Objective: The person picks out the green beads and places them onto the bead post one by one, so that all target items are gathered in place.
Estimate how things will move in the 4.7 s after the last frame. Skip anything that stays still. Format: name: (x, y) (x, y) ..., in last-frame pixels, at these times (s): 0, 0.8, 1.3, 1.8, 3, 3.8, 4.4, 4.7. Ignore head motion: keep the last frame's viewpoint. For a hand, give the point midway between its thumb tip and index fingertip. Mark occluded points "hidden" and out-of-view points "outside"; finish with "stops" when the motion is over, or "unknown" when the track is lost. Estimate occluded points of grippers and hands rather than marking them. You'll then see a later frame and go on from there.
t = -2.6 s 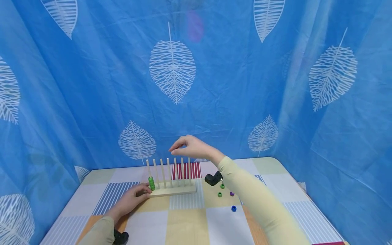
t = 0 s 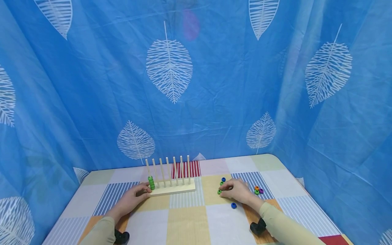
green bead: (219, 192) (220, 192) (220, 192) (220, 192) (223, 182) (216, 164) (207, 157) (202, 153)
right hand: (221, 193) (221, 193) (221, 193) (221, 193) (224, 183) (217, 166) (209, 157) (203, 154)

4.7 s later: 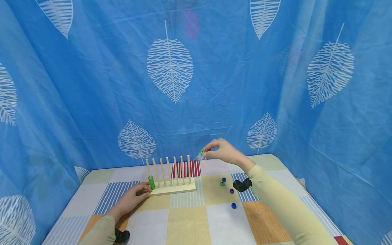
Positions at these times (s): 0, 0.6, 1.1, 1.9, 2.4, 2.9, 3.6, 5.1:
green bead: (202, 153) (193, 149) (182, 147) (169, 146) (164, 148) (157, 151) (148, 156) (146, 157)
right hand: (204, 154) (194, 151) (183, 149) (170, 148) (165, 149) (158, 152) (149, 156) (146, 158)

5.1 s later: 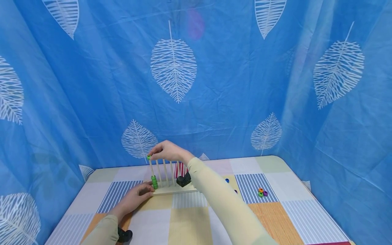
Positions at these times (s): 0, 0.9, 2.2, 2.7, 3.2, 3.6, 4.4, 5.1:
green bead: (149, 157) (153, 175) stops
right hand: (149, 158) (150, 155) (202, 160) (216, 166) (227, 170) (231, 177) (229, 184) (227, 185)

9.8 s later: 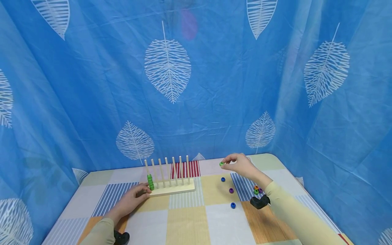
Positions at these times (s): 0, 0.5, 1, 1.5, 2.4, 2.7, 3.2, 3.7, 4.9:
green bead: (221, 165) (216, 154) (207, 148) (197, 145) (180, 147) (174, 147) (165, 150) (160, 152) (146, 157)
right hand: (223, 166) (217, 156) (207, 150) (198, 147) (181, 149) (176, 149) (166, 151) (160, 153) (146, 158)

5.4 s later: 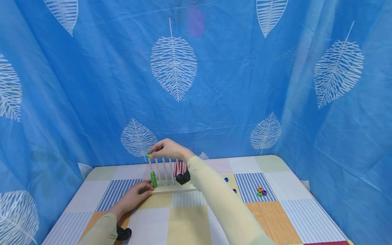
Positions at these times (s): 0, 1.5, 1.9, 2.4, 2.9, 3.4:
green bead: (149, 156) (152, 171) stops
right hand: (149, 156) (163, 154) (182, 159) (202, 162) (224, 172) (242, 181)

